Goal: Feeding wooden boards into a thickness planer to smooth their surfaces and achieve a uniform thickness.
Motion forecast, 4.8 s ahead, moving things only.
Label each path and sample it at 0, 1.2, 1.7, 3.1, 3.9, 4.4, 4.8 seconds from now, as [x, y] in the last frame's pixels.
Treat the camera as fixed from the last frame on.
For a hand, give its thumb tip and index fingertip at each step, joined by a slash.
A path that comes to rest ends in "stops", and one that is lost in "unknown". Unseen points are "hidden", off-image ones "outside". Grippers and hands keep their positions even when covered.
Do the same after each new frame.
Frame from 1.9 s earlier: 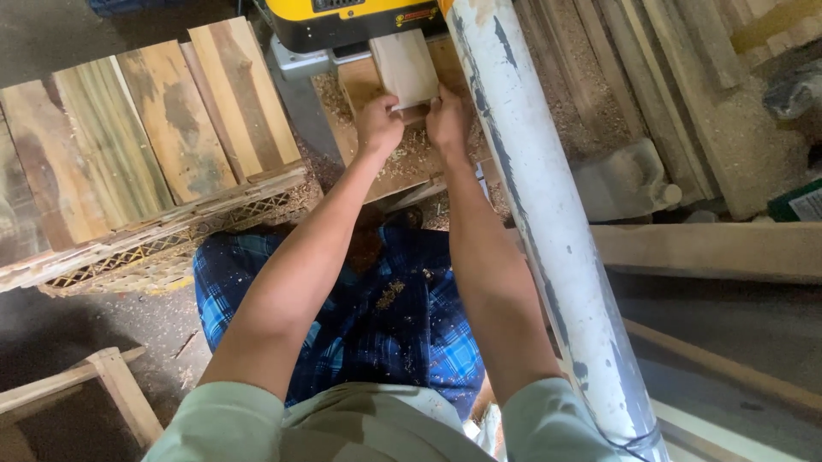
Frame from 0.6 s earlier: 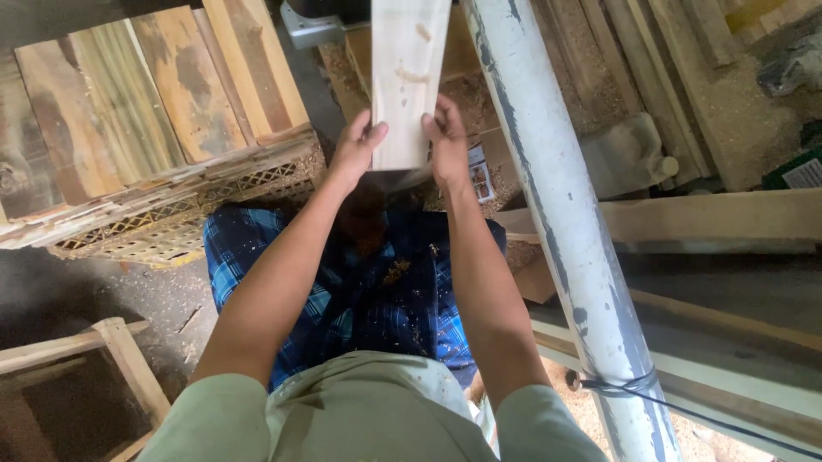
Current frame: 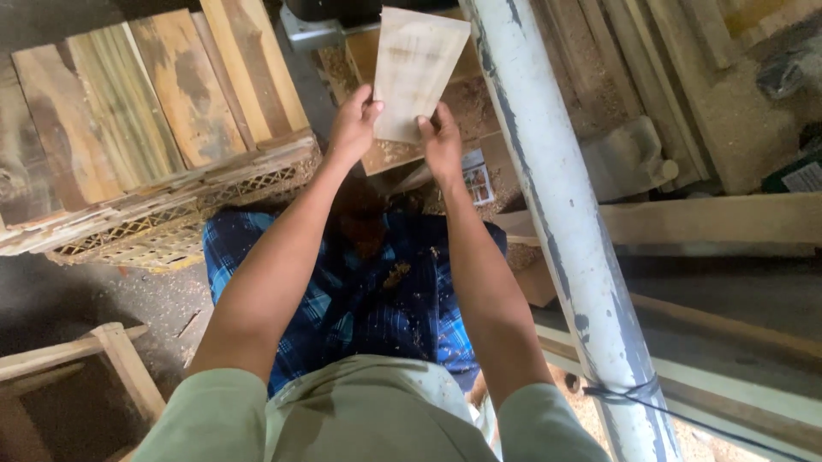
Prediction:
pale whitish wooden board: [415, 77] [183, 84] [185, 80] [199, 86] stops
left hand: [381, 100]/[380, 104] [165, 115]/[165, 96] [224, 163]/[183, 113] [325, 90]/[315, 65] [358, 85]/[376, 62] [346, 95]/[368, 95] [359, 116]/[385, 87]
right hand: [421, 117]/[420, 100] [213, 178]/[202, 108] [218, 167]/[218, 118] [479, 75]/[489, 83] [453, 48]/[452, 76] [350, 146]/[341, 123] [415, 127]/[406, 83]

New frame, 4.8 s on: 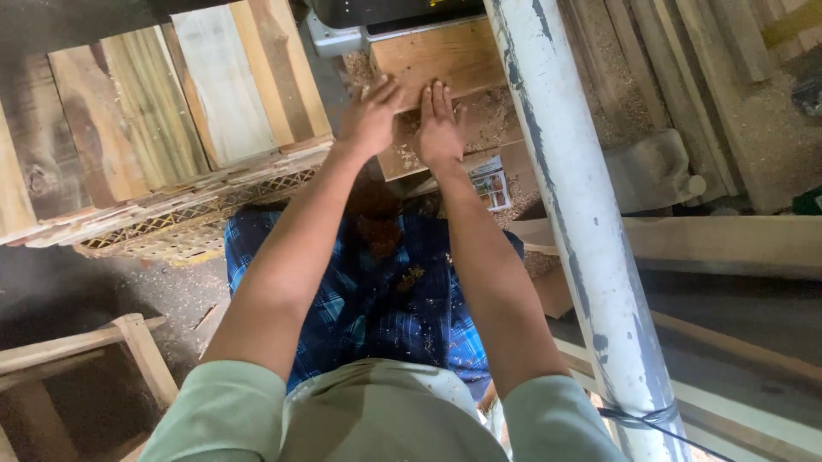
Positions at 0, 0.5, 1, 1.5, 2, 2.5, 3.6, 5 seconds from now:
left hand: [379, 116]/[406, 88] [390, 124]/[409, 98] stops

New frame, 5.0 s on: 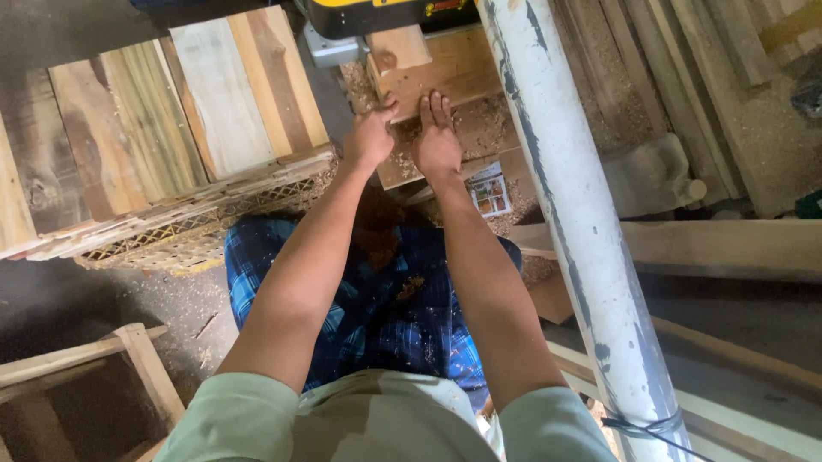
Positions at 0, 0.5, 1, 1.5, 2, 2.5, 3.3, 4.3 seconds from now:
tan wooden board with a knot: [398, 46] [398, 46] [399, 51] [411, 92] [425, 86] [426, 87] [347, 78] [114, 107]
left hand: [388, 137]/[403, 110] [386, 132]/[399, 114] [401, 85]/[383, 62] [392, 125]/[396, 128] [399, 126]/[396, 112] [393, 106]/[399, 93] [327, 113]/[323, 97] [143, 144]/[133, 124]
right hand: [421, 139]/[427, 100] [422, 130]/[424, 102] [424, 87]/[431, 83] [436, 120]/[447, 120] [440, 137]/[448, 114] [444, 114]/[444, 98] [383, 113]/[383, 94] [184, 180]/[181, 137]

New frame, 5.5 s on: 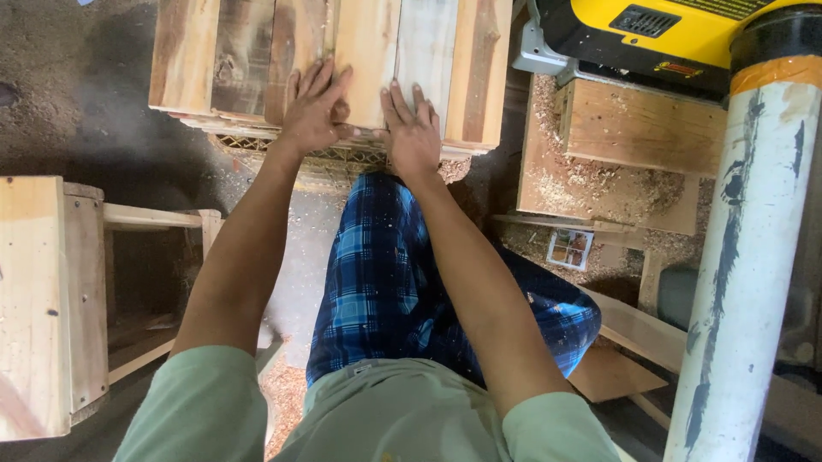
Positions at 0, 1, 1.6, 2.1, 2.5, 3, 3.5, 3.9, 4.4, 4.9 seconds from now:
left hand: [363, 134]/[351, 66] [376, 131]/[353, 66] [372, 142]/[351, 76] [365, 134]/[351, 76] [374, 139]/[355, 75] [412, 141]/[414, 104] [426, 146]/[427, 108] [554, 164]/[564, 128] [550, 107]/[589, 87] [548, 84]/[582, 62]
right hand: [374, 131]/[384, 88] [404, 142]/[383, 89] [407, 164]/[389, 111] [469, 150]/[503, 117] [499, 156]/[496, 115] [431, 151]/[432, 113] [448, 169]/[457, 130] [566, 166]/[605, 145] [619, 118]/[658, 107] [579, 128]/[591, 91]

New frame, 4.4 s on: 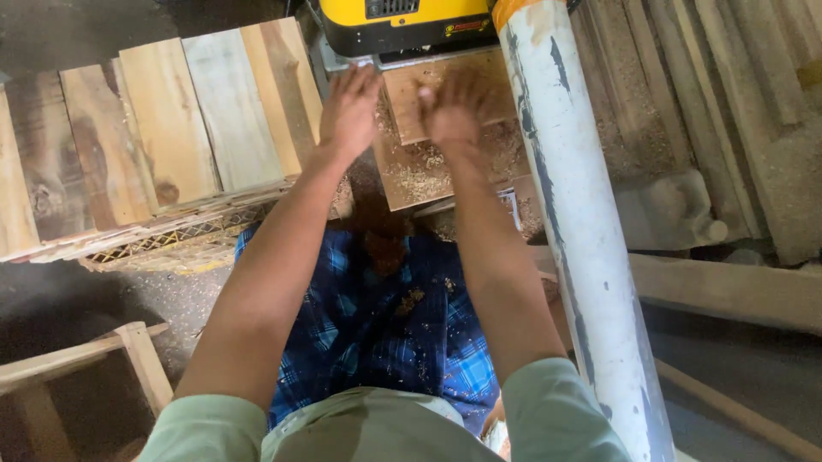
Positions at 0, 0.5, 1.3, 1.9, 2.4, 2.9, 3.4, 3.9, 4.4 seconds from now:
left hand: [358, 105]/[382, 72] [349, 84]/[364, 53] [362, 115]/[368, 78] [386, 150]/[402, 115] [364, 149]/[368, 108] [360, 145]/[369, 106] [398, 154]/[412, 118] stops
right hand: [420, 90]/[456, 64] [386, 115]/[382, 76] [413, 121]/[417, 88] [404, 171]/[423, 137] [454, 159]/[463, 173] [506, 142]/[523, 149] [416, 155]/[420, 118] [410, 165]/[418, 119] [410, 163]/[418, 120]

